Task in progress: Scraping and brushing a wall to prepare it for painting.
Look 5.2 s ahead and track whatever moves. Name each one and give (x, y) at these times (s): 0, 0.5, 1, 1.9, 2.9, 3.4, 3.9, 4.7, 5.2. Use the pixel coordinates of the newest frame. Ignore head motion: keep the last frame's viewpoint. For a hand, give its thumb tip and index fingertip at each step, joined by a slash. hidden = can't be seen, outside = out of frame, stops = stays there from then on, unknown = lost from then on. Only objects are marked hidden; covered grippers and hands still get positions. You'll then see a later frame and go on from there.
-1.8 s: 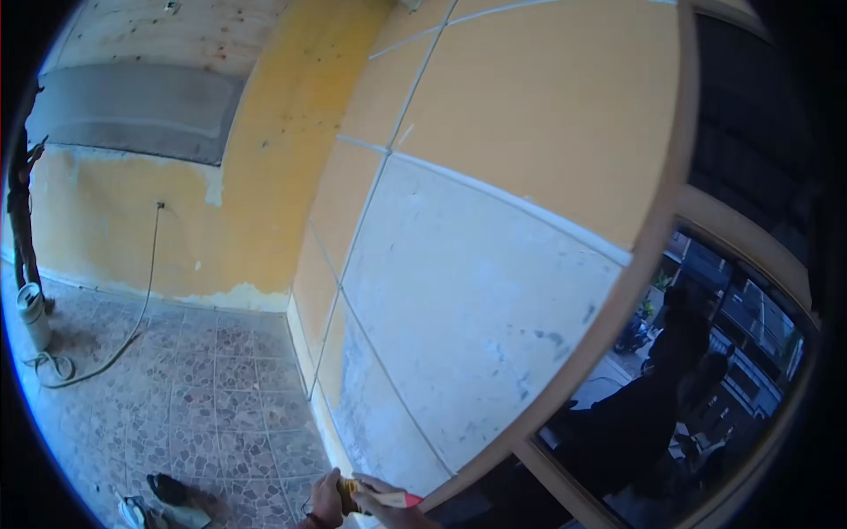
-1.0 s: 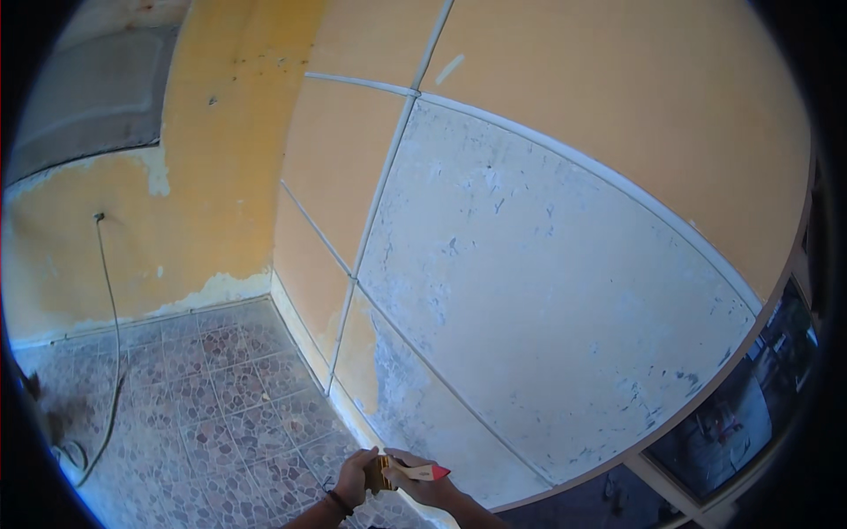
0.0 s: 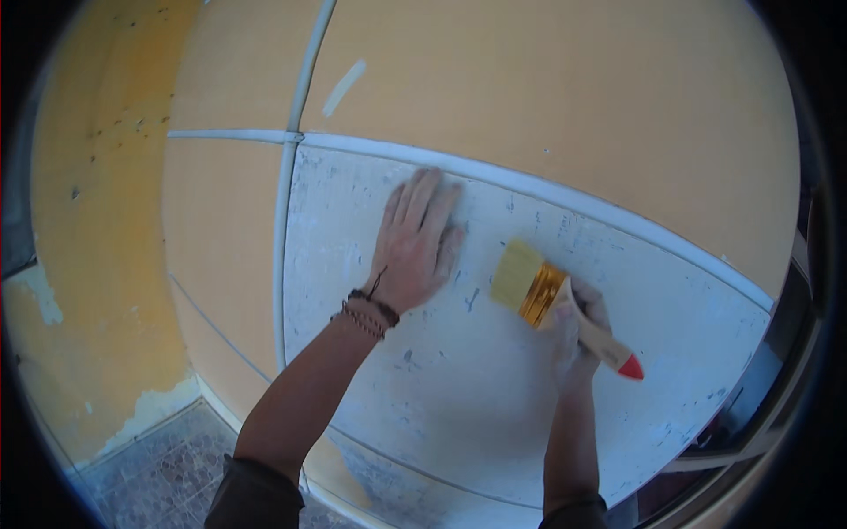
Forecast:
paintbrush with red-tipped wooden handle: (561, 307) (552, 258) (567, 256) (548, 273) (530, 274) (530, 274) (533, 256) outside outside
left hand: (456, 231)/(454, 191) (462, 211)/(453, 170) (468, 216)/(462, 171) (435, 219)/(446, 176) (429, 214)/(441, 177) (426, 212)/(440, 174) (423, 199)/(439, 165) (432, 511)/(434, 488) outside
right hand: (565, 305)/(564, 284) (567, 233)/(568, 212) (576, 231)/(579, 210) (558, 246)/(557, 242) (532, 248)/(539, 248) (530, 251)/(538, 256) (525, 234)/(537, 240) outside outside

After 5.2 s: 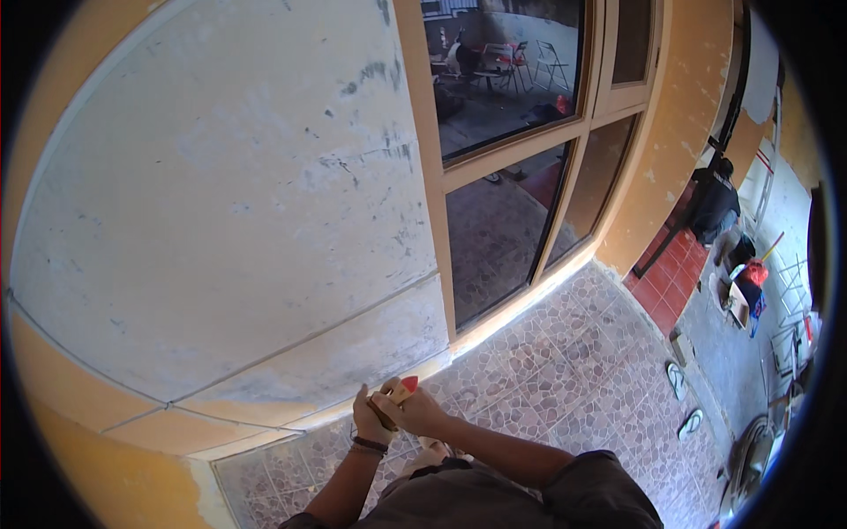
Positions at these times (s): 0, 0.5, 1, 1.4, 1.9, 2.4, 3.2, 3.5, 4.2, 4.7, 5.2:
paintbrush with red-tipped wooden handle: (392, 403) (440, 307) (485, 214) (491, 179) (487, 71) (457, 74) (460, 179) (430, 185) (370, 359) (464, 289) (376, 366)
left hand: (363, 385)/(392, 382) (363, 279)/(367, 286) (378, 178)/(348, 150) (373, 119)/(341, 83) (380, 135)/(357, 94) (304, 5)/outside (360, 224)/(333, 202) (388, 318)/(364, 303) (371, 427)/(376, 433) (373, 416)/(376, 419) (330, 409)/(333, 412)
right hand: (380, 401)/(384, 389) (421, 305)/(418, 284) (467, 216)/(460, 198) (473, 183)/(464, 160) (465, 67)/(462, 34) (434, 78)/(423, 52) (444, 189)/(431, 168) (412, 190)/(406, 171) (372, 364)/(357, 355) (446, 281)/(457, 265) (360, 362)/(359, 349)

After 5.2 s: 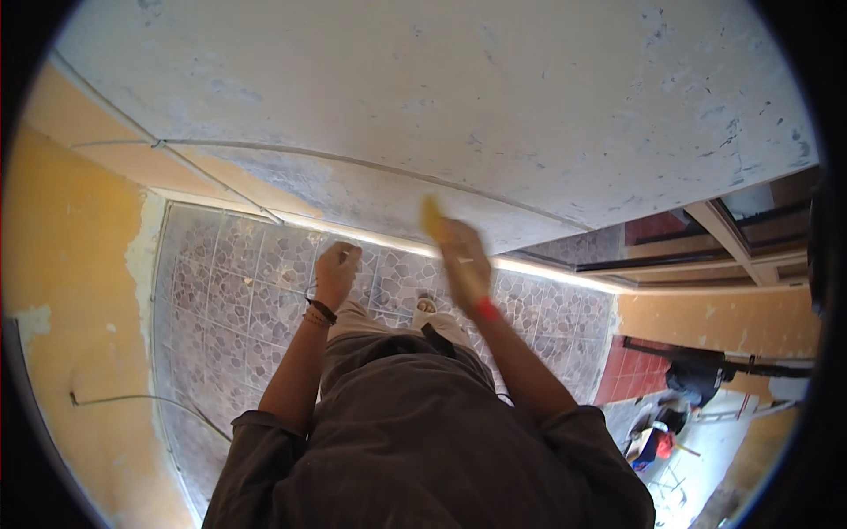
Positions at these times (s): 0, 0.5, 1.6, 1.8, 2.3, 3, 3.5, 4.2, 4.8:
paintbrush with red-tipped wooden handle: (457, 255) (342, 213) (274, 175) (173, 178) (192, 158) (205, 178) (235, 216) (440, 347) (537, 294)
left hand: (359, 251)/(357, 254) (269, 184)/(258, 149) (205, 223)/(199, 201) (198, 222)/(194, 207) (198, 222)/(196, 212) (188, 182)/(185, 168) (223, 187)/(225, 173) (392, 240)/(395, 232) (510, 300)/(518, 289)
right hand: (445, 239)/(452, 222) (338, 196)/(346, 183) (277, 165)/(299, 159) (172, 168)/(174, 151) (182, 156)/(189, 144) (205, 171)/(205, 150) (262, 201)/(267, 186) (435, 341)/(449, 335) (544, 298)/(543, 289)

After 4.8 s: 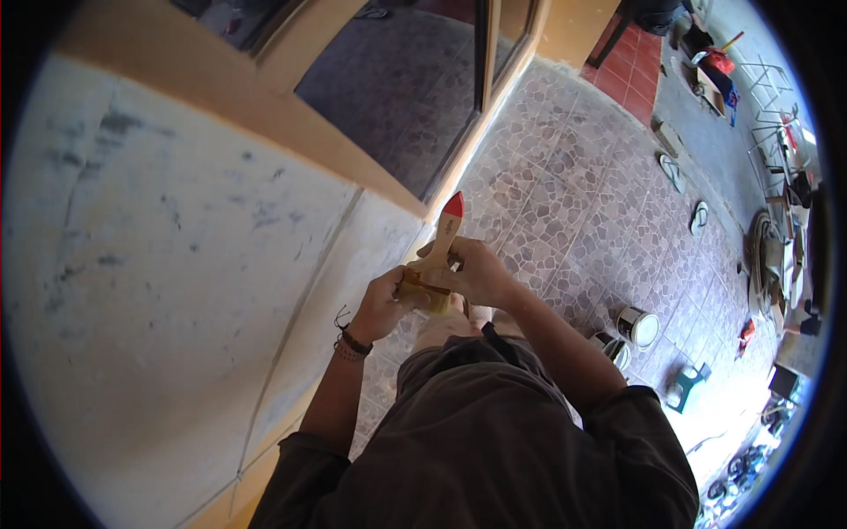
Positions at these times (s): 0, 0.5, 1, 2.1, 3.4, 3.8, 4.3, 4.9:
paintbrush with red-tipped wooden handle: (434, 262) (481, 155) (556, 53) outside outside outside (405, 177) (469, 219)
left hand: (427, 296)/(425, 273) (438, 164)/(439, 158) (489, 39)/(497, 51) (359, 7)/(308, 7) (357, 177)/(325, 150) (244, 181)/(197, 149) (247, 190)/(202, 157) (251, 193)/(193, 170)
right hand: (431, 273)/(429, 257) (502, 147)/(490, 143) (560, 44)/(540, 34) outside outside outside (391, 180)/(393, 167) (461, 213)/(463, 217)

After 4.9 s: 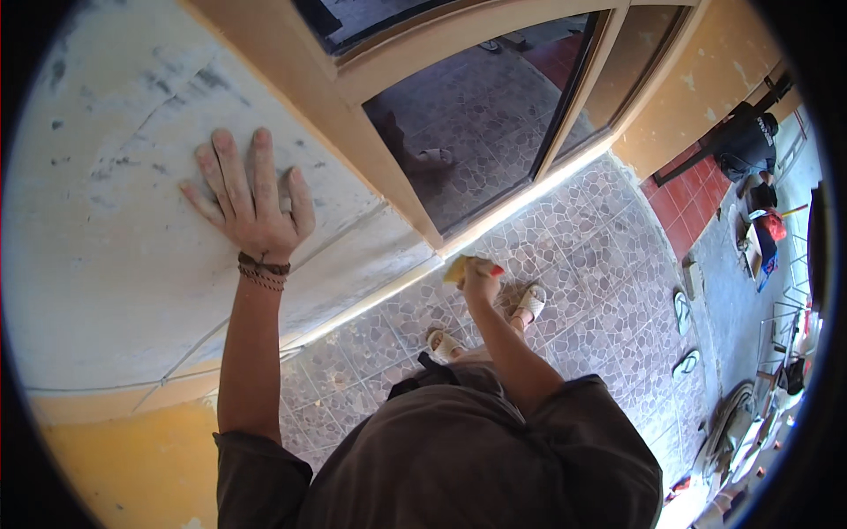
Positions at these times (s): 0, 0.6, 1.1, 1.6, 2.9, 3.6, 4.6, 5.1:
paintbrush with red-tipped wooden handle: (471, 270) (473, 207) (506, 281) (456, 324) (499, 410) (595, 432) (579, 439) (547, 451)
left hand: (294, 170)/(258, 131) (358, 213)/(357, 181) (365, 209)/(366, 178) (431, 317)/(439, 326) (498, 384)/(497, 367) (576, 411)/(579, 400) (553, 465)/(548, 467) (544, 466)/(538, 464)
right hand: (467, 261)/(468, 265) (466, 202)/(463, 200) (502, 279)/(502, 275) (453, 320)/(455, 319) (505, 440)/(513, 415) (598, 466)/(599, 443) (583, 435)/(590, 430) (553, 451)/(554, 441)

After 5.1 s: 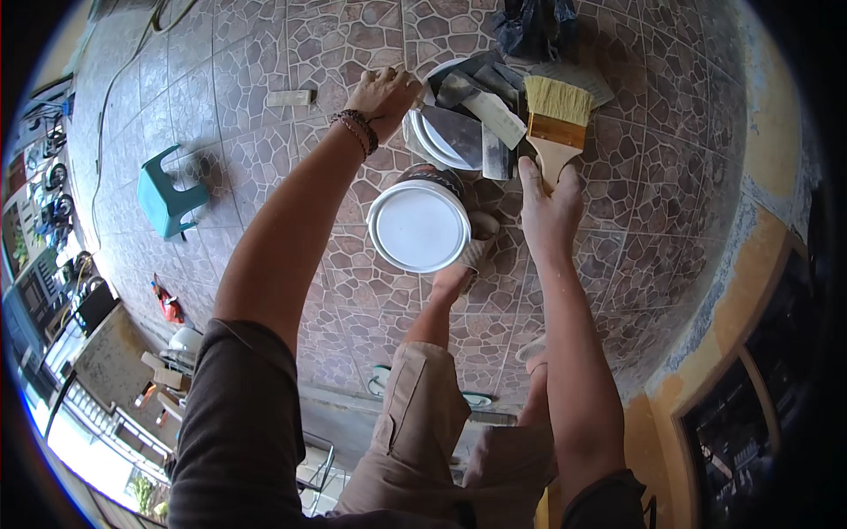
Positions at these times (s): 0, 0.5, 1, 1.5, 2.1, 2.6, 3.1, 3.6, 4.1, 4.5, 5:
paintbrush with red-tipped wooden handle: (553, 145) (467, 114) (473, 117) (473, 117) (473, 117) (473, 117) (473, 117) (473, 117) (473, 117) hidden hidden
metal putty knife: (430, 116) (374, 204) (425, 229) (549, 326) hidden hidden hidden hidden hidden hidden hidden
left hand: (400, 100)/(417, 87) (343, 226)/(344, 211) (402, 271)/(394, 255) (508, 348)/(496, 334) unknown
right hand: (525, 158)/(535, 170) (474, 141)/(490, 121) (522, 189)/(500, 183) (558, 295)/(539, 289) unknown

